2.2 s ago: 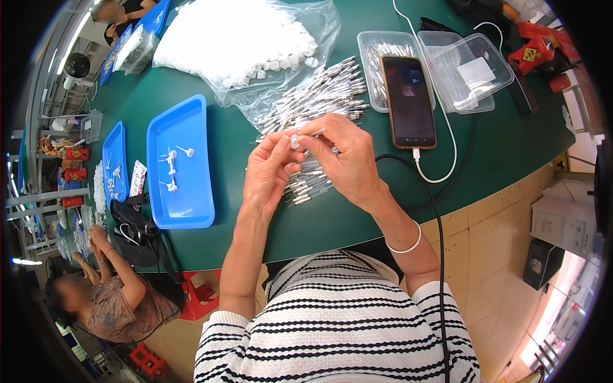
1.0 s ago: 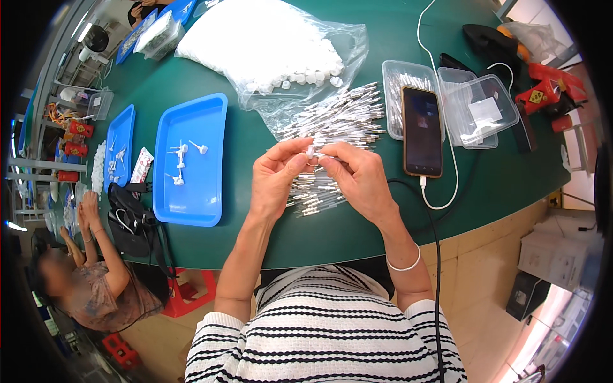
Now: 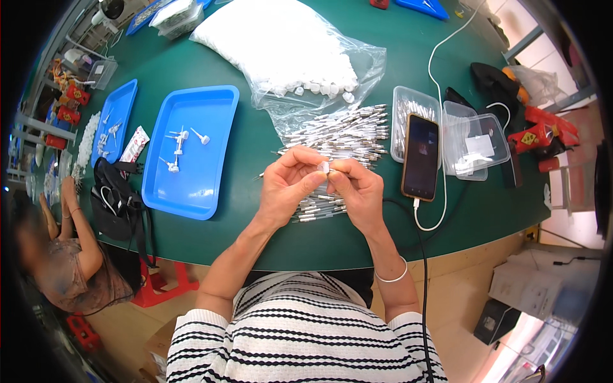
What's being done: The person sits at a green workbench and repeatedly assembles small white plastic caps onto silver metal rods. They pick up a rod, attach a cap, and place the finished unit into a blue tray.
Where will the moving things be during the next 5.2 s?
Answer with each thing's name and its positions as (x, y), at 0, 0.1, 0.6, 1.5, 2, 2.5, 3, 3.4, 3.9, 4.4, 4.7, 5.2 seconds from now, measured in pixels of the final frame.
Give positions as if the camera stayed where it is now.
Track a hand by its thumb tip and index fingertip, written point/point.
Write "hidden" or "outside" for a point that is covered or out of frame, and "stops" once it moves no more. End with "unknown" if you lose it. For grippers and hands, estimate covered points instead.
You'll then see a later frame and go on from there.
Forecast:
small white plastic cap: (325, 167) (324, 167) (326, 171) (319, 186) (316, 185) (319, 167) (320, 164) (321, 164) (325, 162) (324, 164) (323, 163) (326, 169)
left hand: (322, 176)/(322, 162) (322, 177)/(322, 160) (326, 183)/(324, 166) (311, 182)/(316, 179) (310, 182)/(314, 180) (310, 163)/(315, 158) (311, 169)/(311, 163) (313, 167)/(312, 162) (318, 165)/(317, 161) (315, 166)/(315, 160) (312, 166)/(314, 159) (305, 166)/(307, 165)
right hand: (330, 174)/(325, 172) (331, 175)/(324, 172) (332, 177)/(321, 172) (322, 190)/(315, 181) (319, 190)/(313, 182) (324, 175)/(321, 168) (325, 173)/(325, 165) (326, 172)/(327, 165) (329, 170)/(330, 162) stops

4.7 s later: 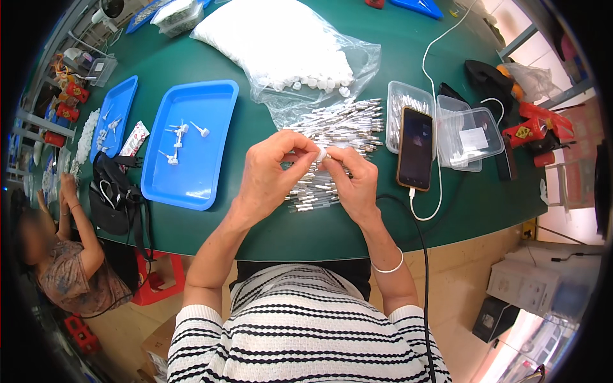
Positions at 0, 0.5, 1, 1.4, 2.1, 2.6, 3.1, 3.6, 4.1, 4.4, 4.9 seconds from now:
small white plastic cap: (321, 153) (323, 159) (319, 162) (321, 164) (322, 164) (309, 172) (251, 156) (199, 143) stops
thin silver and white rod: hidden hidden hidden hidden hidden hidden hidden hidden (331, 153) (356, 149) (347, 165)
left hand: (310, 154)/(312, 148) (303, 154)/(305, 153) (308, 154)/(309, 157) (310, 155)/(313, 157) (311, 160)/(315, 162) (299, 163)/(302, 172) (228, 129)/(226, 127) (282, 133)/(282, 127) (306, 158)/(308, 152) (296, 99)/(297, 92) (294, 87)/(286, 84)
right hand: (325, 162)/(325, 153) (327, 163)/(329, 153) (323, 166)/(324, 156) (323, 168)/(324, 159) (323, 169)/(324, 159) (317, 173)/(315, 160) (371, 138)/(366, 129) (345, 147)/(342, 138) (320, 161)/(319, 149) (341, 154)/(339, 147) (338, 170)/(342, 161)

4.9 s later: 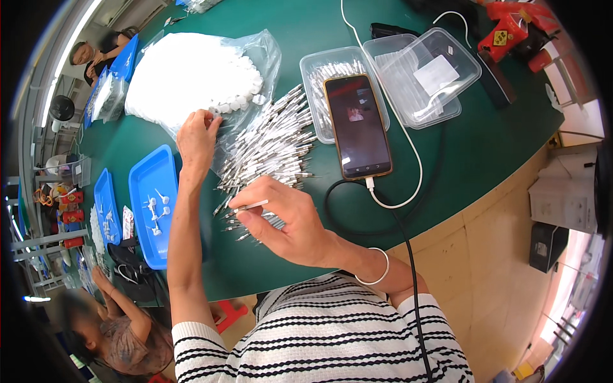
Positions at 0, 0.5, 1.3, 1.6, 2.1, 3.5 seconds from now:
thin silver and white rod: (249, 206) (246, 216) (253, 165) (248, 159) (252, 165) (249, 177)
small white plastic cap: hidden (215, 117) (236, 179) (235, 177) (237, 180) (232, 184)
left hand: (217, 119)/(209, 120) (216, 121)/(210, 115) (241, 184)/(233, 171) (235, 183)/(237, 165) (233, 185)/(238, 175) (221, 184)/(226, 183)
right hand: (242, 214)/(239, 206) (241, 223)/(235, 213) (249, 172)/(244, 166) (247, 166)/(240, 160) (246, 173)/(240, 164) (244, 184)/(238, 176)

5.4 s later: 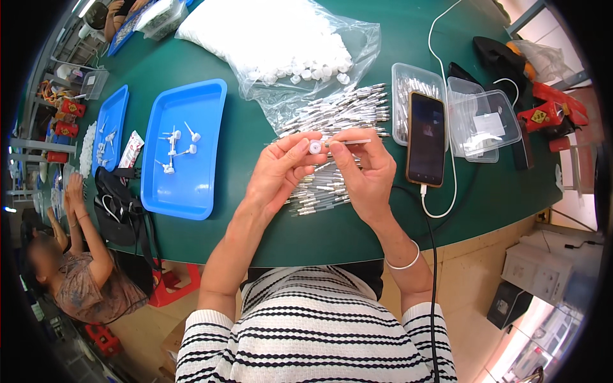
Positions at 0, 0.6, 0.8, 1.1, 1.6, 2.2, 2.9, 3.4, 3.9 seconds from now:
right hand: (335, 145)/(338, 140) (331, 148)/(336, 142) (330, 148)/(337, 142) (328, 150)/(336, 143) stops

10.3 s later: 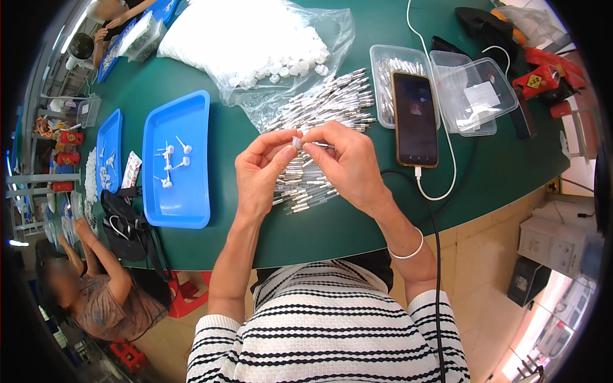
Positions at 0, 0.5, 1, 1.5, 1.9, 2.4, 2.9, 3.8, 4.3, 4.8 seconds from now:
thin silver and white rod: (319, 145) (313, 144) (311, 147) (308, 147) (305, 144) (313, 138) (322, 129) stops
left hand: (293, 150)/(292, 133) (289, 145)/(292, 132) (284, 141)/(292, 134) (280, 142)/(289, 133) (278, 141)/(287, 133) (278, 140)/(291, 135) (286, 144)/(300, 134) stops

